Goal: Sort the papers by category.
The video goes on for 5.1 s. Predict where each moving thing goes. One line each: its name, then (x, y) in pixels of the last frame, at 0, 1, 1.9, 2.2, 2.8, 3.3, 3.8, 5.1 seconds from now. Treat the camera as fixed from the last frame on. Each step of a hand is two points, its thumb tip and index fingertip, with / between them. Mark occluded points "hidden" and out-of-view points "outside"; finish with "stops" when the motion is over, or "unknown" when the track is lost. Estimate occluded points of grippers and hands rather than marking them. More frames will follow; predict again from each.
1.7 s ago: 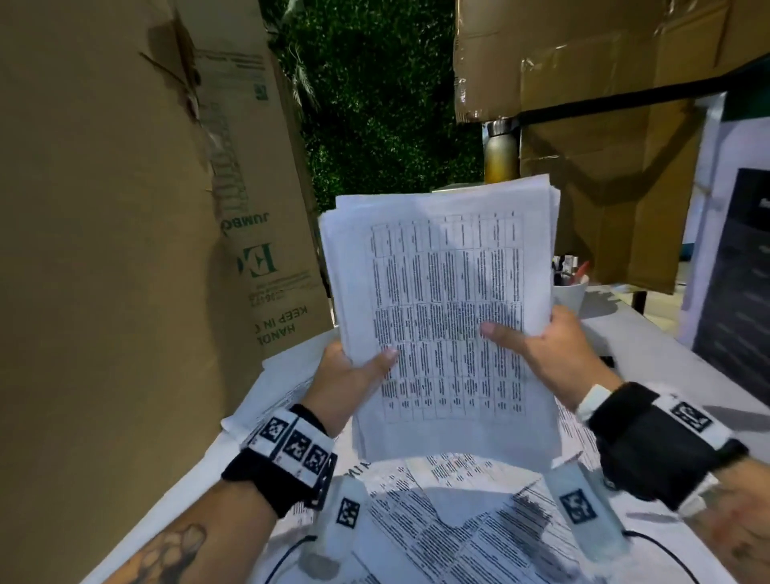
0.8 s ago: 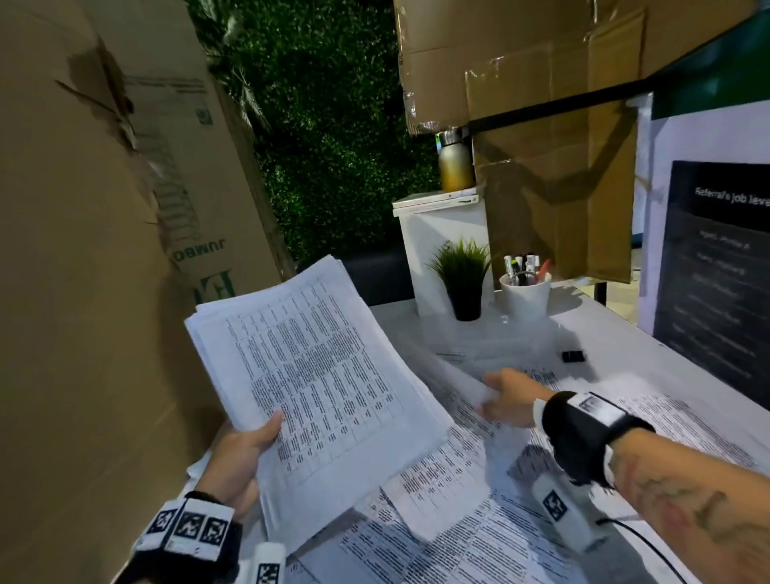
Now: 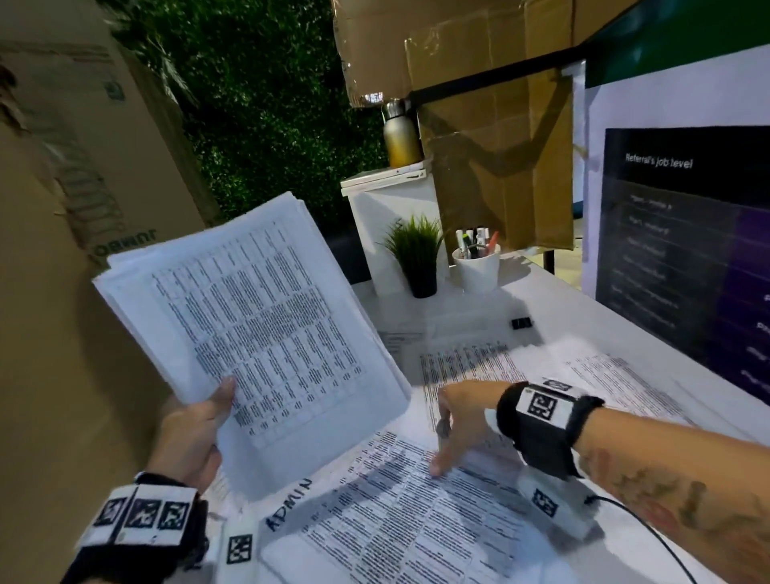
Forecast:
stack of printed papers: (259, 337) (327, 369) (344, 358) (351, 362) (328, 336) (299, 340) (387, 439) (354, 342)
printed sheet marked I.T.: (475, 379) hidden (480, 420) (479, 415) hidden hidden hidden hidden
left hand: (233, 379)/(242, 374) (257, 387)/(264, 367) (303, 399)/(306, 409) (303, 395)/(302, 402) (275, 366)/(295, 351) (251, 377)/(235, 355) (334, 447)/(342, 439) (297, 331)/(293, 331)
right hand: (431, 476)/(455, 445) (380, 310)/(377, 325) (481, 359)/(487, 347) (495, 399)/(526, 374) (413, 294)/(404, 295) (376, 336)/(367, 321) (438, 413)/(440, 393) (401, 315)/(399, 305)

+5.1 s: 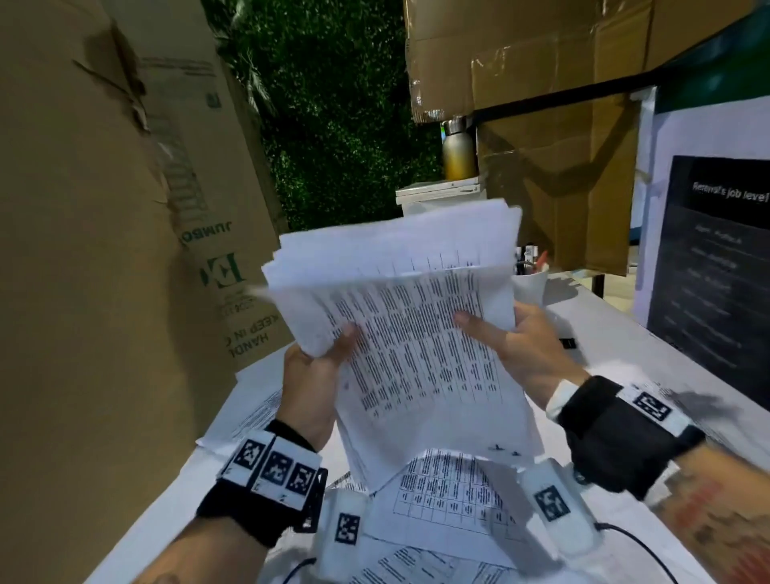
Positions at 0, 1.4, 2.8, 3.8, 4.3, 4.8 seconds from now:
stack of printed papers: (409, 337) (565, 448) (445, 364) (292, 397) (285, 412) (299, 433)
left hand: (360, 321)/(355, 321) (515, 440)/(492, 436) (404, 391)/(385, 377) (248, 416)/(256, 410) (245, 435)/(253, 425) (257, 451)/(261, 438)
right hand: (456, 317)/(453, 309) (581, 418)/(589, 405) (478, 377)/(480, 343) (430, 393)/(408, 393) (412, 416)/(405, 408) (422, 408)/(411, 419)

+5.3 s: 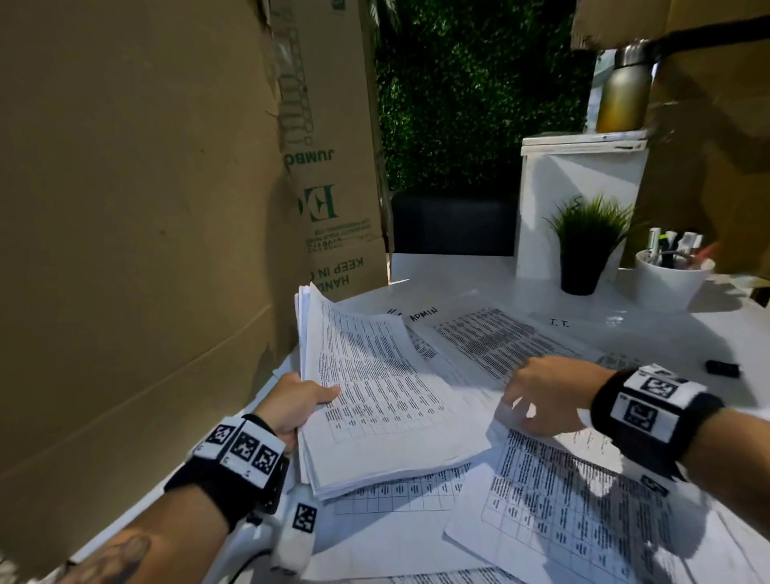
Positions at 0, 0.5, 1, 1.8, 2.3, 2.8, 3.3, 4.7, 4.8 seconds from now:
stack of printed papers: (383, 397) (384, 396) (379, 400) (383, 406) (389, 402) (386, 420) (386, 370) (289, 327) (298, 331)
printed sheet marked ADMIN: (499, 343) (499, 343) (499, 343) (503, 356) (502, 282) (412, 398) (398, 359) (292, 334) (303, 336)
printed sheet marked H.R.: hidden hidden hidden hidden hidden (474, 345) hidden (446, 382) (460, 388)
left hand: (345, 388)/(321, 382) (344, 386)/(322, 386) (340, 393)/(326, 384) (344, 400)/(324, 393) (335, 396)/(340, 392) (361, 389)/(355, 399) (335, 383)/(343, 360) (257, 346)/(258, 334) (269, 348)/(271, 335)
right hand: (519, 412)/(533, 427) (511, 406)/(510, 414) (536, 414)/(560, 416) (537, 359)/(571, 339) (528, 316)/(530, 318) (455, 424)/(481, 424) (437, 323)/(446, 328) (508, 365)/(521, 366) (528, 377)/(540, 375)

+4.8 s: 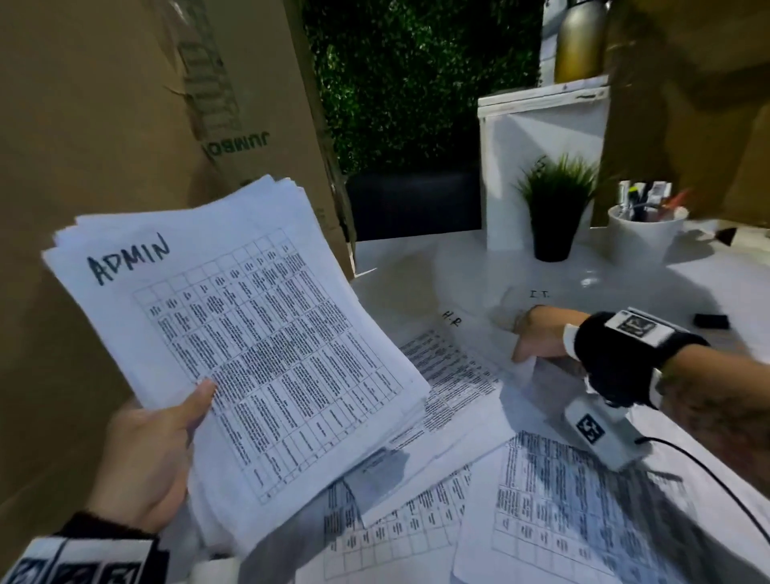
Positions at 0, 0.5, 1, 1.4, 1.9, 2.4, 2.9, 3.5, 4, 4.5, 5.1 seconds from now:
stack of printed papers: (247, 355) (326, 362) (491, 346) (465, 298) (487, 386) (504, 395) (362, 359) (358, 389) (377, 397) (371, 386) (340, 375)
printed sheet marked ADMIN: (255, 359) (328, 369) (481, 354) (460, 317) (504, 402) (520, 422) (370, 367) (366, 393) (382, 402) (375, 393) (347, 375)
printed sheet marked H.R.: (445, 385) (491, 335) hidden hidden hidden hidden hidden hidden hidden hidden hidden
printed sheet marked I.T.: (616, 368) (616, 368) (616, 368) (616, 368) (616, 368) (616, 368) (616, 368) (616, 368) (599, 387) (559, 374) (606, 384)
left hand: (212, 384)/(215, 365) (262, 372)/(274, 376) (379, 344)/(388, 319) (388, 346)/(346, 300) (430, 419)/(399, 341) (449, 426)/(395, 330) (317, 365)/(317, 360) (312, 392)/(313, 381) (324, 394)/(327, 373) (321, 393)/(318, 370) (293, 373)/(293, 353)
right hand: (516, 362)/(529, 359) (520, 324)/(512, 304) outside/(590, 87) (563, 301)/(566, 252) (575, 352)/(541, 326) (588, 303)/(550, 262) (700, 520)/(630, 447) (699, 492)/(670, 497) (649, 340)/(668, 327) (582, 347)/(610, 326) (645, 331)/(653, 336)

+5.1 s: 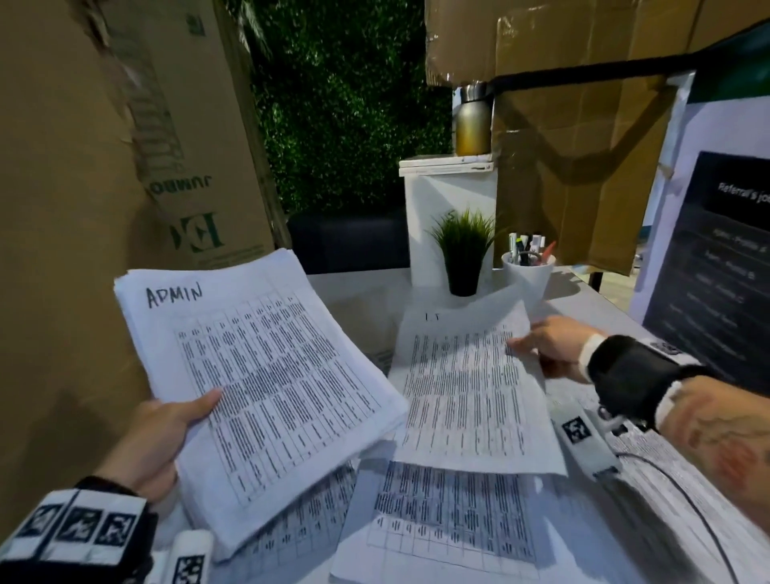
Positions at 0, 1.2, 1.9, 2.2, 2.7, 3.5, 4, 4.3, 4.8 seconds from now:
stack of printed papers: (265, 391) (273, 385) (336, 398) (325, 306) (353, 361) (338, 379) (228, 377) (184, 320) (141, 252)
printed sheet marked I.T.: (472, 388) (472, 332) (366, 330) (334, 237) (356, 367) (343, 385) (234, 380) (194, 322) (157, 254)
printed table sheet: (451, 518) (504, 467) (374, 512) (344, 442) hidden hidden hidden hidden hidden
printed sheet marked I.T: hidden hidden hidden hidden hidden hidden (404, 380) (378, 397) (320, 473)
left hand: (220, 390)/(222, 372) (225, 394)/(229, 374) (294, 366)/(304, 375) (183, 289)/(262, 280) (294, 354)/(287, 338) (279, 380)/(281, 379) (154, 377)/(161, 368) (123, 333)/(124, 321) (58, 267)/(54, 247)
right hand: (511, 350)/(518, 354) (495, 314)/(493, 316) (414, 316)/(410, 306) (398, 257)/(428, 223) (403, 321)/(425, 274) (389, 284)/(371, 293) (439, 380)/(471, 348) (442, 396)/(455, 379) (338, 358)/(354, 350)

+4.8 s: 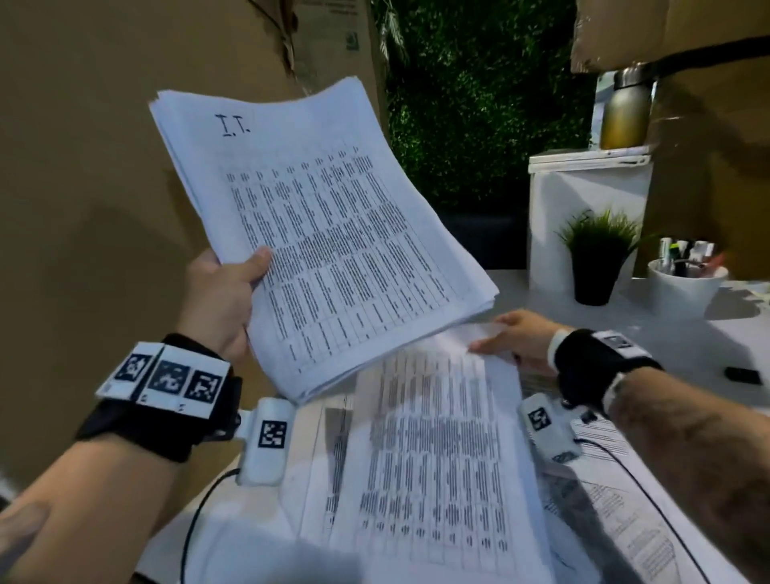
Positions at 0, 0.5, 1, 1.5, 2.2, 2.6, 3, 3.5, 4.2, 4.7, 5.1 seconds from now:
stack of printed papers: (319, 241) (310, 289) (355, 287) (368, 312) (468, 351) (460, 355) (457, 353) (453, 357) (429, 347) (359, 281) (337, 249)
printed sheet marked I.T.: (325, 243) (316, 292) (359, 290) (373, 315) hidden hidden hidden hidden hidden hidden hidden
printed sheet marked I.T: (439, 458) (422, 495) (535, 466) (665, 339) (471, 358) (459, 365) (457, 366) (455, 369) (435, 350) (365, 287) (344, 254)
printed sheet marked H.R: (325, 470) (373, 481) (435, 496) (670, 90) hidden hidden hidden hidden hidden hidden hidden
printed sheet marked I.T: (589, 422) (589, 422) (589, 422) (589, 422) (589, 422) (589, 422) (589, 422) (589, 422) (589, 422) (561, 411) (561, 318)
left hand: (266, 249)/(263, 234) (260, 294)/(259, 280) (302, 294)/(301, 281) (325, 309)/(324, 304) (387, 296)/(414, 309) (422, 364)/(398, 325) (411, 341)/(394, 304) (405, 343)/(399, 311) (392, 344)/(388, 347) (327, 300)/(324, 291) (305, 270)/(280, 273)
right hand: (465, 353)/(477, 347) (420, 401)/(416, 379) (558, 409)/(552, 398) (723, 225)/(700, 227) (518, 283)/(534, 260) (501, 327)/(504, 293) (506, 298)/(507, 260) (380, 321)/(384, 208) (558, 408)/(566, 352) (551, 412)/(550, 353) (568, 288)/(579, 295)

